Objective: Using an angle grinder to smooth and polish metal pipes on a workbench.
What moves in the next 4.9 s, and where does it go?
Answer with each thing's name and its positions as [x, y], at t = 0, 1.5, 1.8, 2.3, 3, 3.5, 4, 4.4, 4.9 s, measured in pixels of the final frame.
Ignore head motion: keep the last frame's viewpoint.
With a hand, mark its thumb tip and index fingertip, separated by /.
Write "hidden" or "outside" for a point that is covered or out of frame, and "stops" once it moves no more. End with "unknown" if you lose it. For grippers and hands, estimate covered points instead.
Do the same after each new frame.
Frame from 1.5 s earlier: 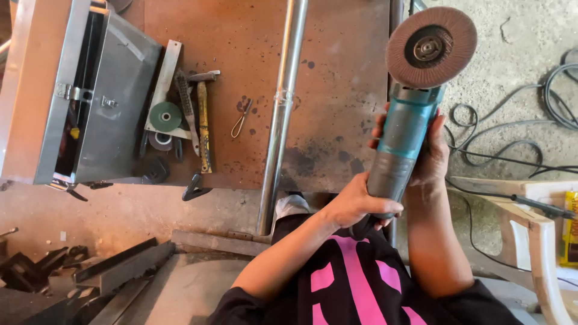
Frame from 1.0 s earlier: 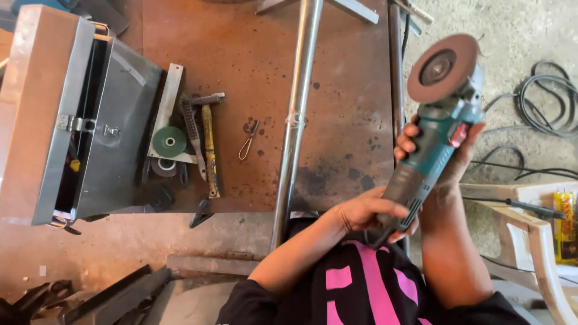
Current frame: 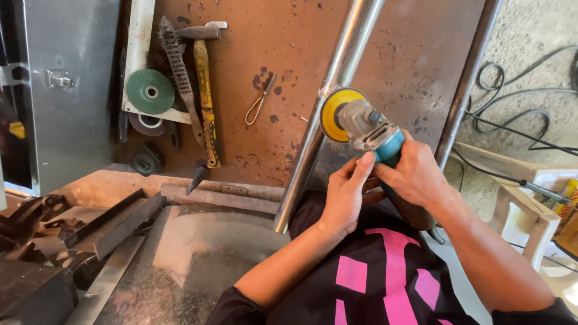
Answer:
teal angle grinder: [385, 144] [419, 108] [408, 98] [430, 79] [559, 257] outside [480, 102] [477, 100] [479, 106]
shiny welded steel pipe: [329, 93] [329, 93] [329, 93] [329, 93] [367, 95] [405, 149] stops
left hand: [365, 158]/[379, 162] [404, 122]/[411, 137] [393, 113]/[406, 126] [414, 101]/[429, 109] [336, 139]/[339, 134] [439, 177]/[432, 166] [462, 120]/[480, 112] [459, 117]/[478, 107] [460, 123]/[481, 116]
right hand: [374, 163]/[386, 136] [408, 125]/[440, 102] [401, 118]/[429, 91] [421, 105]/[457, 84] [536, 249]/[567, 253] outside [471, 116]/[510, 94] [470, 121]/[503, 85] [466, 126]/[503, 91]

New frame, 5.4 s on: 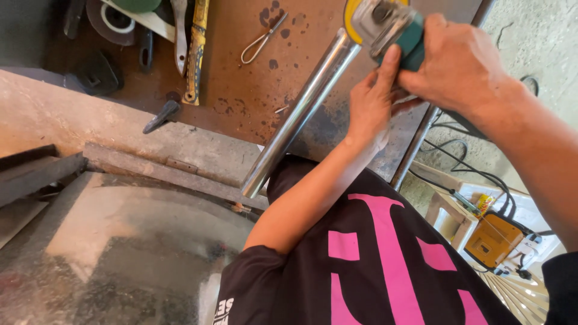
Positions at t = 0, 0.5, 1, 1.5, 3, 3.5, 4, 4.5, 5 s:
teal angle grinder: [406, 43] [408, 42] [409, 53] [415, 57] [407, 31] [398, 30] [411, 10] [502, 66] [493, 108]
shiny welded steel pipe: [345, 43] [345, 43] [345, 43] [345, 43] [345, 43] [345, 43] [345, 43] [357, 21] outside
left hand: [390, 54]/[408, 64] [389, 52]/[413, 67] [393, 66]/[408, 74] [398, 68]/[404, 81] [386, 41]/[411, 62] [376, 42]/[406, 64] [388, 50]/[385, 54] [317, 115]/[313, 98] [304, 102]/[295, 67]
right hand: [401, 66]/[439, 41] [400, 63]/[431, 30] [404, 77]/[439, 53] [403, 72]/[438, 55] [399, 55]/[438, 22] [393, 57]/[430, 28] [393, 42]/outside [484, 63]/[493, 35] [467, 113]/[488, 89]

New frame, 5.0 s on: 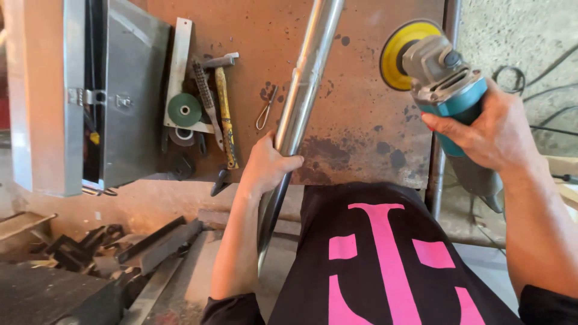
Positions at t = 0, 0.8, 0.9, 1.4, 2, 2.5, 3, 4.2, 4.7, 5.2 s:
teal angle grinder: [454, 107] [453, 130] [449, 127] [420, 81] [395, 77] [399, 74] [398, 70] [396, 57] [393, 63] [400, 63]
shiny welded steel pipe: [306, 77] [328, 46] [318, 36] outside outside outside [323, 2] [306, 33] [300, 34] [308, 32]
left hand: [300, 159]/[288, 136] [269, 142]/[244, 109] [259, 133]/[233, 103] [217, 83]/[195, 51] [212, 71]/[198, 50] [220, 86]/[206, 61] [216, 97]/[200, 82] [214, 113]/[207, 105] [212, 114]/[206, 106] [210, 115]/[204, 109]
right hand: [428, 121]/[446, 91] [432, 142]/[446, 107] [427, 140]/[442, 107] [400, 92]/[408, 60] [373, 88]/[384, 52] [379, 86]/[388, 57] [373, 91]/[386, 50] [370, 78]/[385, 50] [372, 94]/[384, 61] [375, 90]/[388, 60]

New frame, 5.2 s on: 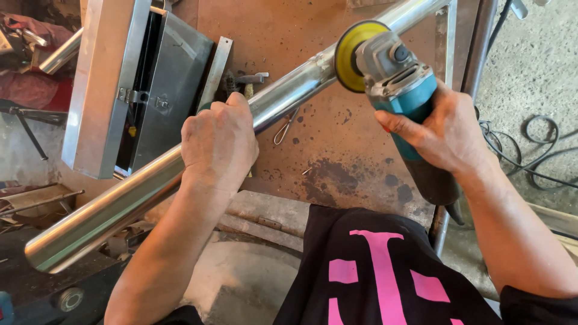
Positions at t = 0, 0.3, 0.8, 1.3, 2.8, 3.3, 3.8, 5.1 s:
teal angle grinder: [407, 100] [404, 100] [398, 111] [397, 127] [396, 74] [382, 80] [386, 67] [389, 94]
shiny welded steel pipe: [323, 67] [321, 69] [317, 70] [320, 63] [315, 78] [308, 84] stops
left hand: [237, 125]/[233, 120] [237, 126]/[232, 119] [237, 126]/[231, 120] [234, 125]/[229, 118] [240, 135]/[238, 130] [243, 139]/[241, 129] [247, 139]/[243, 130] [244, 141]/[240, 136]
right hand: [381, 121]/[398, 97] [379, 118]/[398, 88] [375, 134]/[392, 97] [376, 145]/[394, 108] [368, 94]/[393, 77] [356, 105]/[380, 87] [359, 89]/[385, 76] [367, 115]/[384, 98]

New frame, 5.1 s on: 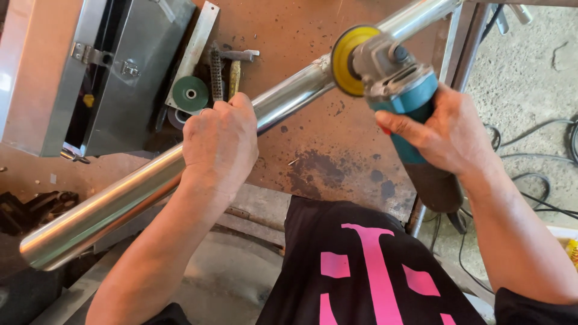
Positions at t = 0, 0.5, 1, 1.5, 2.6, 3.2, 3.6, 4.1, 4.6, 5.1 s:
teal angle grinder: [406, 101] [431, 168] [387, 216] [348, 214] [343, 210] [346, 208] [348, 205] [340, 203] [333, 201] [328, 192]
shiny welded steel pipe: [323, 72] [329, 121] [317, 144] [321, 143] stops
left hand: [236, 126]/[233, 120] [290, 182]/[270, 172] [305, 184]/[278, 175] [329, 226]/[334, 223] [337, 210]/[335, 216] [342, 210]/[339, 209] [343, 209]/[338, 211] [327, 210]/[334, 213] [317, 206]/[328, 214] [310, 199]/[329, 209]
right hand: [382, 120]/[396, 103] [411, 177]/[423, 160] [372, 222]/[384, 207] [331, 216]/[348, 208] [327, 212]/[340, 199] [330, 211]/[338, 201] [333, 210]/[342, 201] [328, 211]/[347, 201] [320, 210]/[345, 198] [316, 206]/[342, 195]

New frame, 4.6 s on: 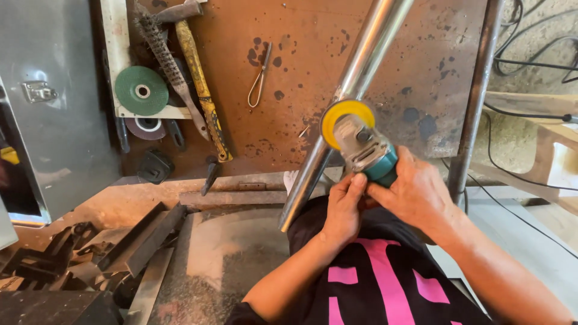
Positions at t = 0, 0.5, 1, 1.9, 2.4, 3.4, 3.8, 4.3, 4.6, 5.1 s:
teal angle grinder: [377, 165] [369, 158] [366, 157] [382, 162] [467, 180] [485, 183] [413, 144] [397, 116] stops
shiny welded steel pipe: [343, 101] [343, 101] [343, 101] [343, 101] [343, 88] [369, 33] [379, 35] stops
left hand: [358, 177]/[373, 180] [349, 174]/[374, 175] [346, 172]/[371, 175] [351, 177]/[358, 177] [331, 156]/[323, 138] [394, 108]/[360, 108] [393, 154]/[399, 156] [384, 113]/[388, 129] [384, 119]/[382, 139] [389, 115]/[390, 133]
right hand: [366, 184]/[392, 158] [361, 183]/[389, 158] [358, 180]/[386, 155] [368, 181]/[396, 159] [445, 182]/[464, 172] [461, 180]/[482, 166] [388, 150]/[422, 148] [377, 122]/[405, 122] [374, 121]/[402, 122] [374, 122]/[400, 124]

